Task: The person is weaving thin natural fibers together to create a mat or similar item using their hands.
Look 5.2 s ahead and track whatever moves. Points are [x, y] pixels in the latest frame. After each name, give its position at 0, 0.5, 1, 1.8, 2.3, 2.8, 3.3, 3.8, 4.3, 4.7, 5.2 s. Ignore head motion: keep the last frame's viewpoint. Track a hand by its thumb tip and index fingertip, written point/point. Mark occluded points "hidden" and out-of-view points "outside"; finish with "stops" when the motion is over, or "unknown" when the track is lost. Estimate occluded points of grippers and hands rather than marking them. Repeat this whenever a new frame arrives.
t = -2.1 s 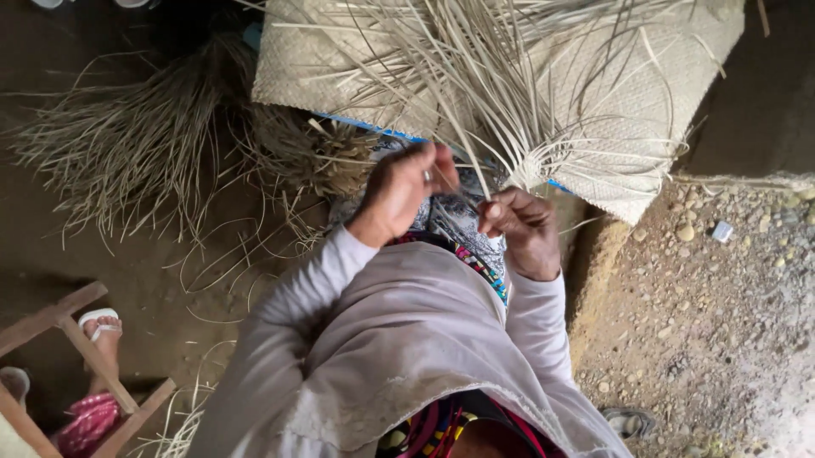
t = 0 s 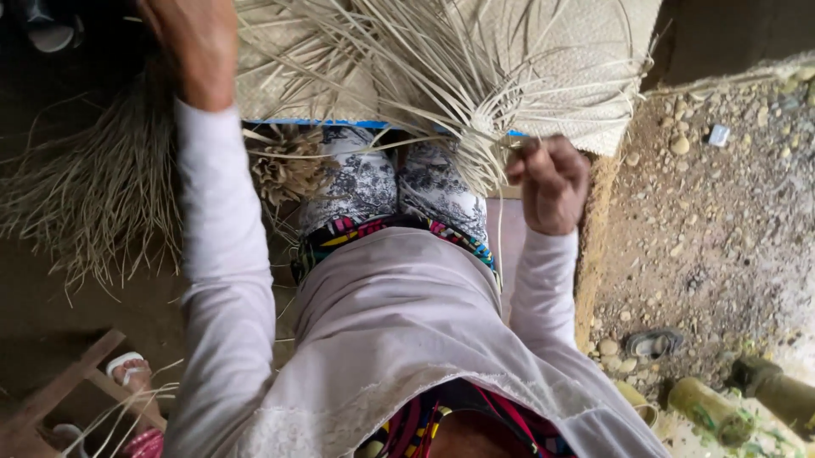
partly woven straw piece with loose fiber ends: [486, 117] [485, 124] [481, 125] [508, 117] [481, 130] stops
thin pale fiber strand: [369, 149] [486, 133] [473, 142] [442, 141] [313, 143] [433, 150] [419, 148] [415, 146] [412, 135] [442, 159] [442, 149]
left hand: outside/[210, 0] [488, 135]/[488, 139] [465, 149]/[461, 153] [438, 143]/[437, 148] [127, 132]/[126, 141] [431, 146]/[432, 149] [414, 150]/[423, 146] [409, 147]/[416, 143] [365, 96]/[350, 133] [436, 156]/[440, 162] [401, 124]/[396, 132]
right hand: [534, 154]/[533, 158] [498, 124]/[509, 128] [484, 151]/[463, 132] [449, 147]/[454, 151] [511, 150]/[517, 158] [448, 154]/[447, 164] [429, 156]/[427, 156] [426, 164]/[426, 169] [450, 161]/[453, 168] [450, 161]/[450, 163] [494, 162]/[491, 172]

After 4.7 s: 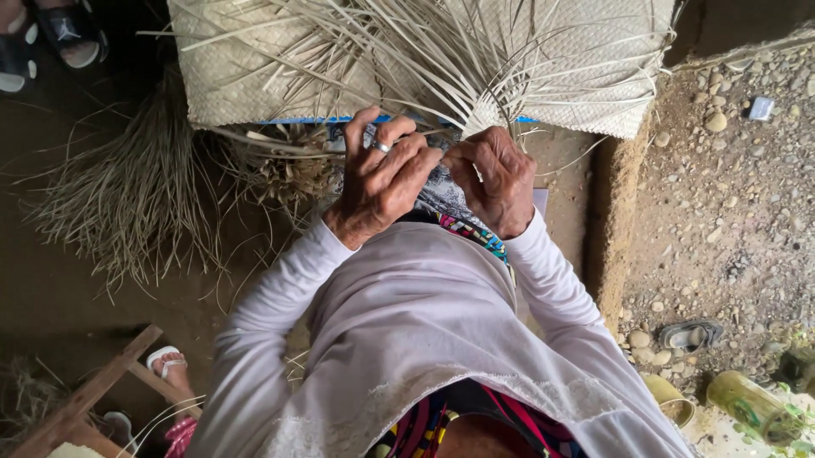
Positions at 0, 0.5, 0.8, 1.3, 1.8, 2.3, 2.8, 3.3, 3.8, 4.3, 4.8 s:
partly woven straw piece with loose fiber ends: [485, 114] [485, 114] [485, 114] [484, 115] [481, 115] [483, 114] [475, 114] [474, 110] [471, 99] [463, 93] [461, 90]
thin pale fiber strand: [439, 153] [438, 144] [564, 72] hidden hidden hidden hidden hidden hidden hidden hidden
left hand: [434, 150]/[438, 157] [393, 121]/[390, 129] [258, 71]/[263, 75] [472, 156]/[466, 124] [466, 131]/[460, 141] [434, 147]/[427, 144] [448, 127]/[450, 135] [458, 113]/[454, 113] [439, 90]/[438, 103] [435, 86]/[439, 99] [436, 90]/[437, 106]
right hand: [448, 155]/[448, 157] [493, 154]/[490, 164] [697, 237]/[738, 205] [477, 124]/[483, 132] [471, 119]/[474, 126] [490, 120]/[499, 131] [478, 100]/[482, 102] [477, 89]/[482, 91] [502, 98]/[497, 79] [466, 66]/[463, 70] [474, 100]/[464, 81]

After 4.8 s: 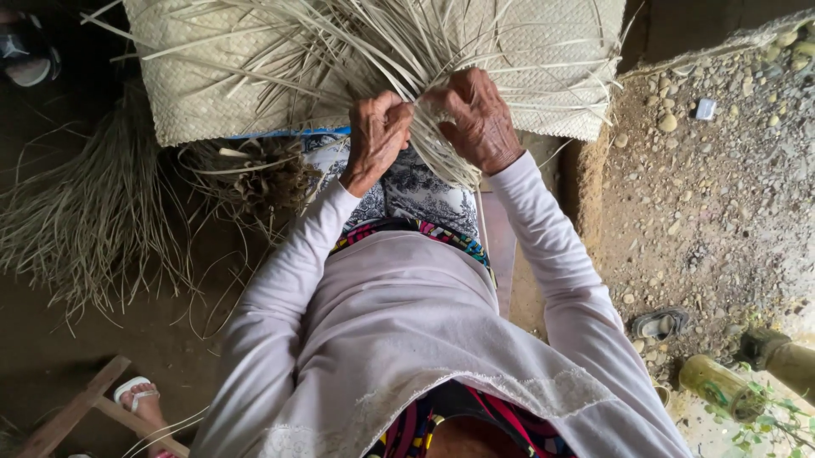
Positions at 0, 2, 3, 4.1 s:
right hand: [443, 111]/[432, 94] [656, 28]/outside [434, 124]/[423, 94] [410, 83]/[415, 78]

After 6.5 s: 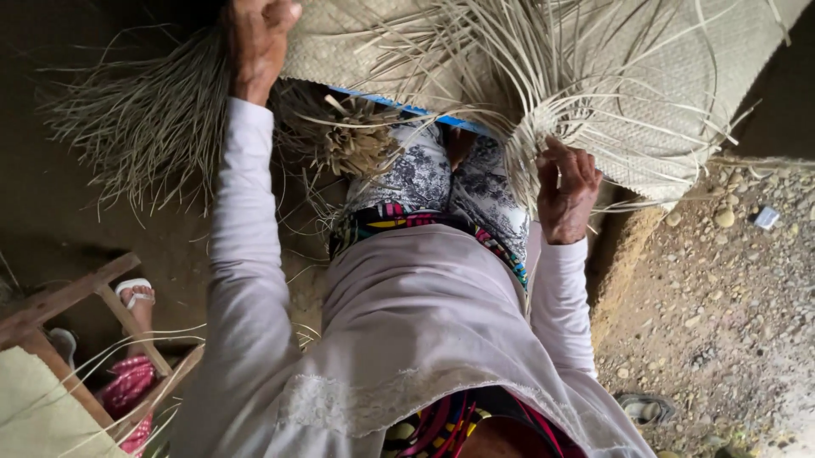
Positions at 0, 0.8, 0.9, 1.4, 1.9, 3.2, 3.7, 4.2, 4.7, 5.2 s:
thin pale fiber strand: hidden outside outside outside [464, 131] [472, 99] [657, 135] outside [483, 91] [517, 99]
left hand: [294, 21]/[278, 27] [300, 4]/[307, 6] [295, 7]/[300, 12] outside [484, 203]/[480, 213] [239, 16]/[253, 23] outside outside [496, 106]/[495, 114] [519, 124]/[514, 136]
right hand: [541, 155]/[545, 141] [554, 160]/[557, 148] [555, 160]/[557, 148] [535, 165]/[526, 163] [503, 168]/[487, 164] [691, 157]/[672, 179] [809, 168]/[788, 168] outside [583, 154]/[573, 154] [536, 105]/[547, 108]

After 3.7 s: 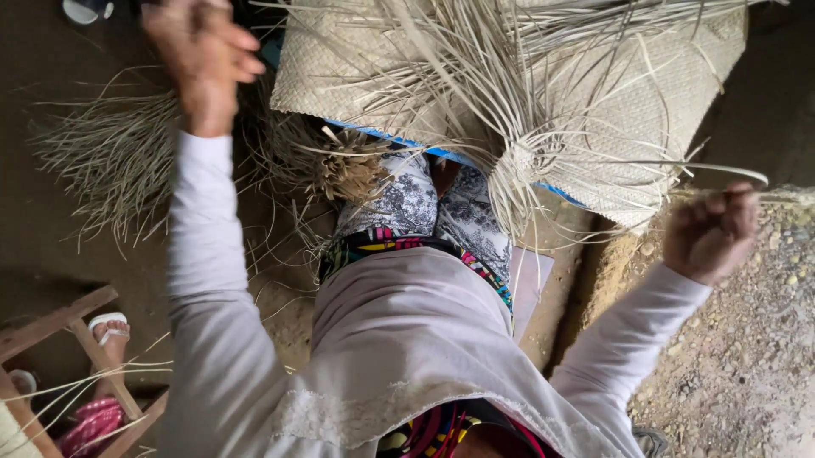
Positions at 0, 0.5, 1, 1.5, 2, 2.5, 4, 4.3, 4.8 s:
thin pale fiber strand: [611, 162] outside [462, 125] [491, 132] [517, 133] [542, 134] hidden hidden hidden
left hand: [225, 13]/[239, 14] outside [474, 138]/[473, 145] [495, 153]/[490, 165] [354, 76]/[371, 81] [537, 146]/[537, 121] [503, 145]/[501, 153] [497, 150]/[495, 158] [500, 157]/[490, 168]
right hand: [743, 192]/[726, 192] outside [551, 180]/[543, 180] [508, 137]/[518, 139] [695, 182]/[701, 182] [573, 144]/[573, 146] [531, 137]/[537, 141] [528, 170]/[557, 164] [518, 151]/[514, 153]

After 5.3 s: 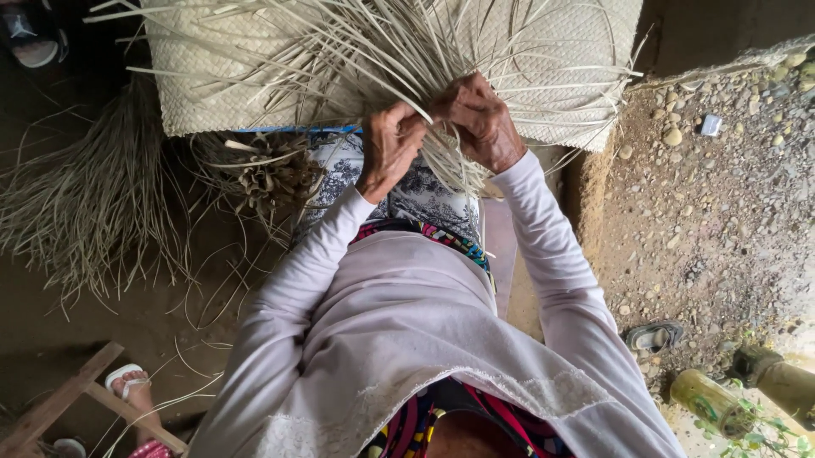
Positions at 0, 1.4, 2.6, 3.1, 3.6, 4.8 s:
partly woven straw piece with loose fiber ends: [438, 114] [438, 116] [387, 140] [355, 156] stops
left hand: [421, 115]/[423, 119] [425, 117]/[421, 128] [431, 114]/[427, 113] [400, 30]/[398, 28] [120, 55]/[122, 80] [66, 111]/[73, 114]
right hand: [440, 108]/[431, 114] [433, 95]/[432, 106] [439, 207]/[441, 195] [497, 195]/[488, 211] [548, 187]/[505, 196] [415, 196]/[430, 154]

